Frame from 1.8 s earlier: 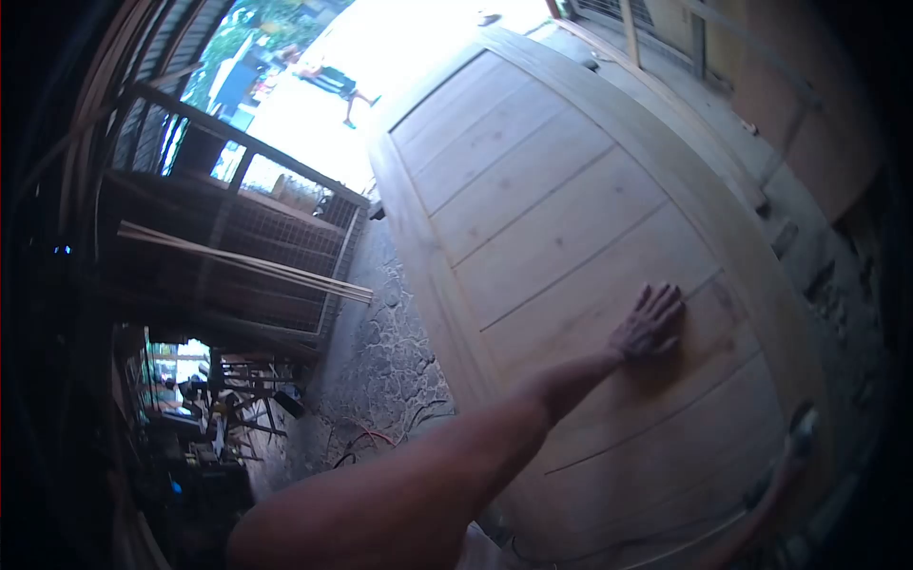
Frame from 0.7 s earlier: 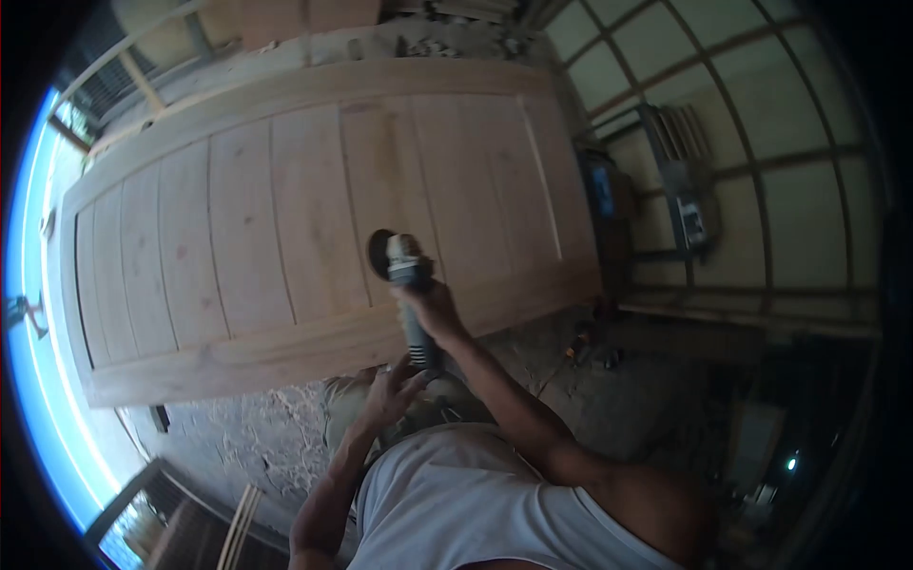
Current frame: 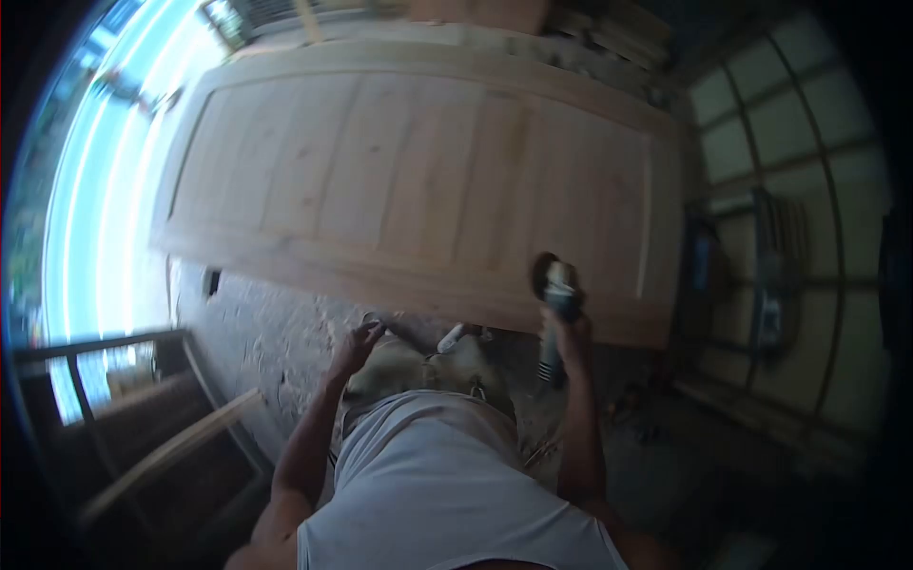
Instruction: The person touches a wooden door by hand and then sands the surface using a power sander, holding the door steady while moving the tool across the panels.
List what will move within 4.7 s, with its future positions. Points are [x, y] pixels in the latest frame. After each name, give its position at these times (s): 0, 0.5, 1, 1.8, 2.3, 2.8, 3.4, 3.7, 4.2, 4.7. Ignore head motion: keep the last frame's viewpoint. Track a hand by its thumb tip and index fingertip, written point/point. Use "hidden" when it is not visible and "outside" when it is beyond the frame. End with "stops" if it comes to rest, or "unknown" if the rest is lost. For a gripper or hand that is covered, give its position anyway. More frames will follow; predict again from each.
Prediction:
corded power sander: [561, 298] [443, 299] [248, 244] [196, 174] [187, 178] [185, 178] [195, 151] [201, 127] [199, 143] [218, 106]
left hand: [381, 328]/[379, 324] [297, 423]/[306, 433] [251, 399]/[261, 402] [176, 266]/[180, 276] [171, 248]/[188, 257] stops
right hand: [546, 310]/[550, 314] [428, 310]/[441, 313] [244, 263]/[257, 254] [192, 184]/[206, 175] [185, 184]/[193, 175] [183, 184]/[191, 174] [193, 154]/[201, 145] [199, 133]/[208, 125] [198, 147]/[204, 140] [215, 113]/[226, 104]

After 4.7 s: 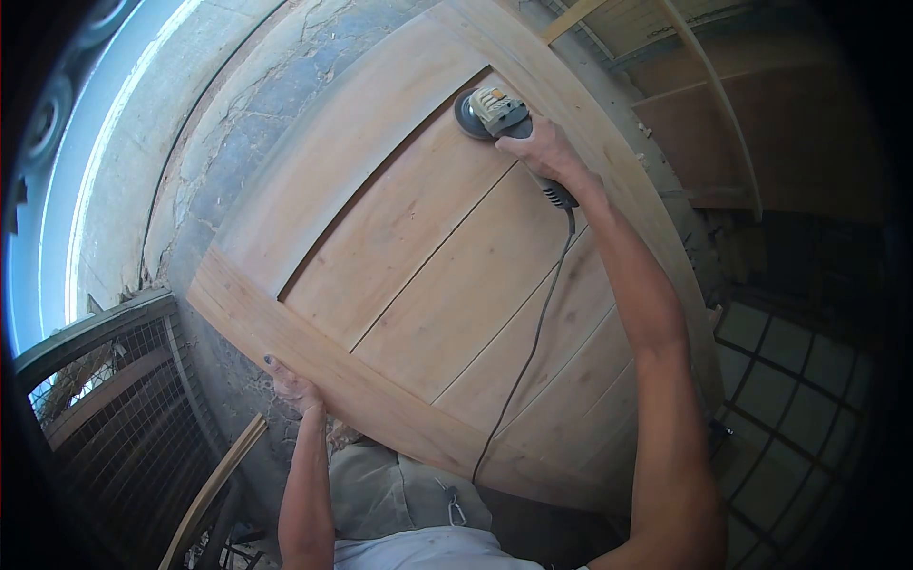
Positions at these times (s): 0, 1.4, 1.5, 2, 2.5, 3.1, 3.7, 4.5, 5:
corded power sander: [506, 123] [456, 208] [454, 212] [405, 258] [340, 322] [371, 342] [399, 334] [407, 330] [492, 238]
right hand: [501, 141]/[515, 125] [451, 237]/[474, 220] [451, 241]/[473, 221] [401, 288]/[425, 271] [342, 348]/[361, 324] [374, 368]/[393, 345] [399, 362]/[418, 337] [410, 350]/[428, 326] [476, 265]/[500, 255]

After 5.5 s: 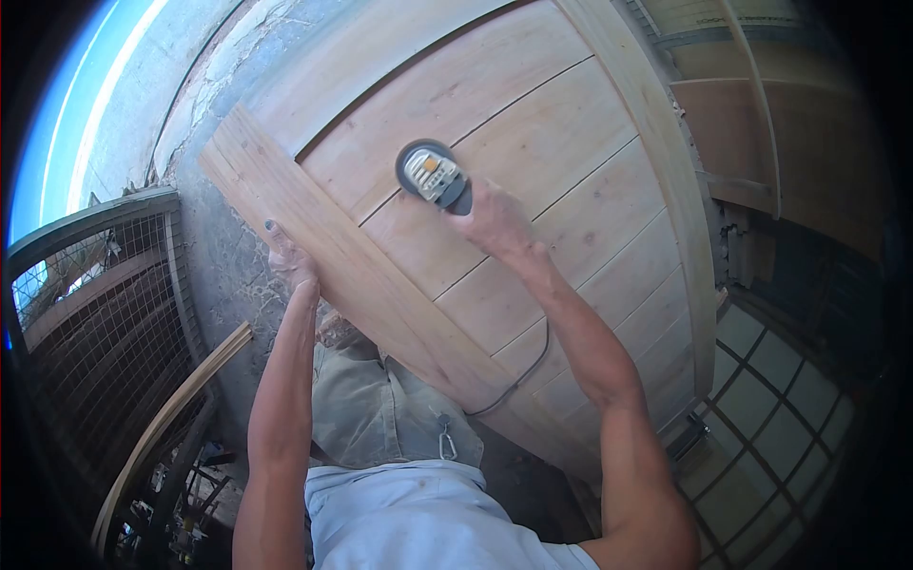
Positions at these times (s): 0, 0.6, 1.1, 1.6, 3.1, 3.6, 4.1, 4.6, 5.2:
corded power sander: [444, 184] [542, 113] [489, 121] [587, 74] [607, 79] [571, 111] [447, 213] [483, 166] [577, 83]
left hand: [269, 219]/[295, 234] [270, 219]/[294, 232] [270, 225]/[271, 232] [455, 166]/[430, 121] [448, 165]/[431, 122] [440, 160]/[426, 121] [292, 196]/[252, 187] stops
right hand: [446, 207]/[470, 188] [534, 136]/[554, 130] [483, 147]/[506, 145] [581, 88]/[589, 100] [601, 93]/[609, 100] [563, 130]/[576, 137] [453, 233]/[474, 212] [481, 191]/[503, 180] [564, 97]/[584, 101]

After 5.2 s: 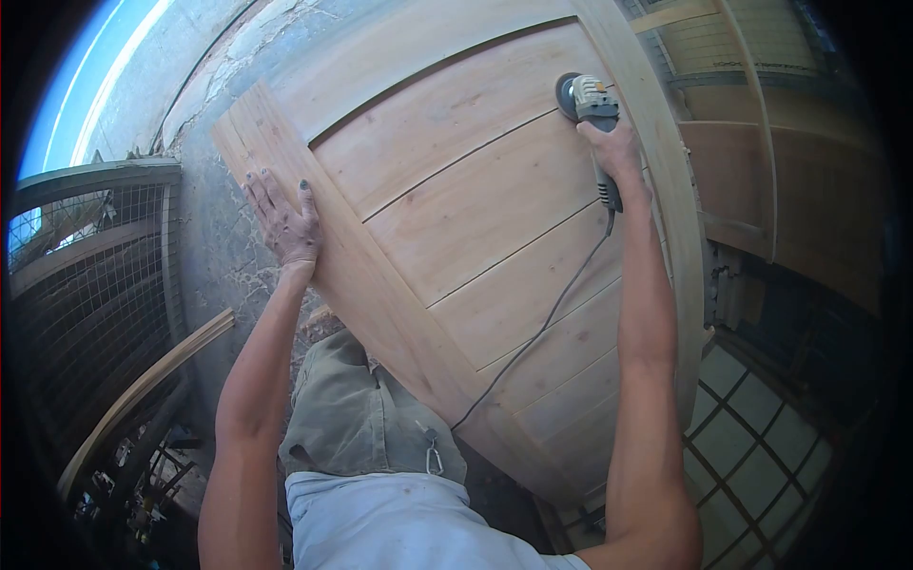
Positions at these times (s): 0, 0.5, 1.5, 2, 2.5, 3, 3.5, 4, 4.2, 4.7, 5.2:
corded power sander: [596, 110] [458, 207] [432, 243] [469, 211] [475, 207] [605, 154] [604, 147] [619, 106] [634, 136] [599, 179] [554, 217]
right hand: [582, 122]/[600, 128] [447, 234]/[472, 222] [423, 269]/[449, 252] [462, 238]/[487, 228] [478, 230]/[499, 215] [589, 167]/[594, 179] [588, 161]/[595, 169] [609, 115]/[620, 121] [625, 151]/[633, 147] [592, 199]/[600, 200] [549, 238]/[561, 237]

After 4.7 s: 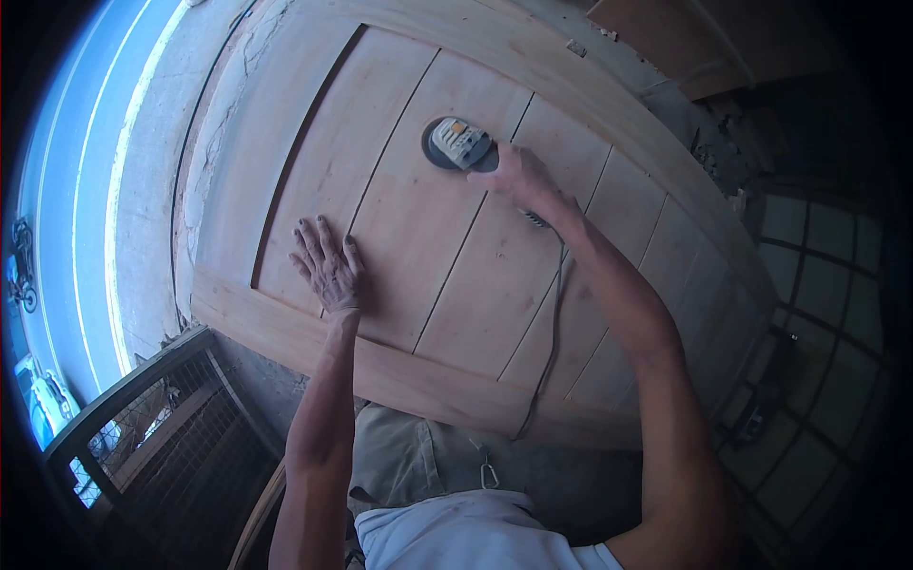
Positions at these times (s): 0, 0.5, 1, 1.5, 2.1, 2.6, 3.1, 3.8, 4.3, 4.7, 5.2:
corded power sander: [472, 150] [451, 217] [519, 302] [508, 374] [485, 277] [473, 278] [476, 270] [432, 343] [402, 336] [465, 320] [449, 322]
left hand: [348, 238]/[317, 217] [345, 238]/[317, 217] [345, 237]/[315, 217] [389, 334]/[356, 306] [336, 339]/[300, 327] stops
right hand: [473, 175]/[493, 165] [454, 240]/[476, 227] [502, 325]/[517, 314] [494, 395]/[511, 386] [478, 306]/[507, 289] [476, 305]/[493, 282] [476, 298]/[497, 281] [441, 366]/[454, 341] [412, 359]/[426, 336] [467, 347]/[486, 324] [451, 342]/[474, 320]

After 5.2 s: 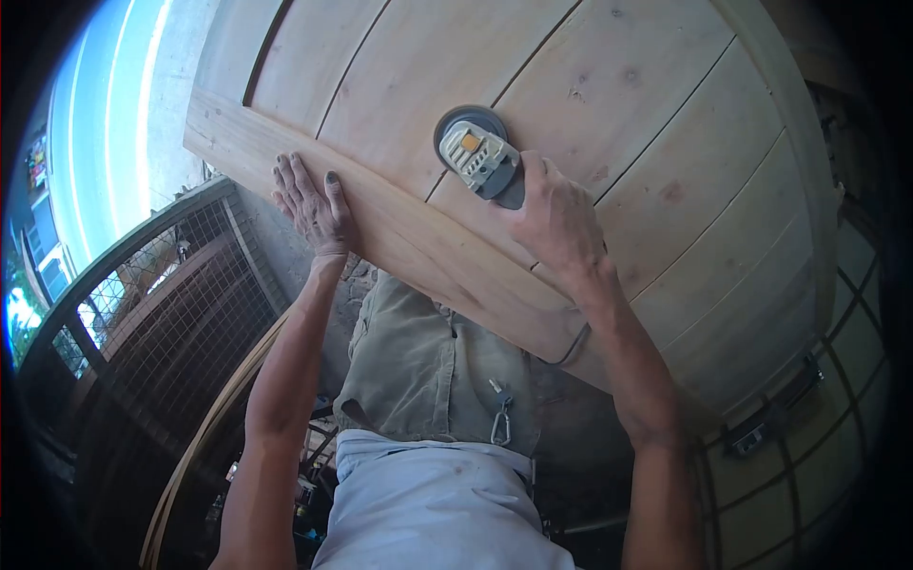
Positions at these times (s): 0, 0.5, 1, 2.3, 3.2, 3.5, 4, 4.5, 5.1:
corded power sander: [489, 167] [448, 176] [475, 81] outside [610, 7] outside outside outside outside
left hand: [333, 172]/[291, 153] [331, 175]/[287, 157] [330, 174]/[287, 156] [333, 179]/[291, 161] [430, 20]/outside [427, 19]/outside stops
right hand: [486, 196]/[528, 174] [454, 206]/[479, 160] [472, 117]/[508, 101] [565, 7]/[602, 19] [614, 32]/[640, 34] outside/[672, 3] outside outside outside

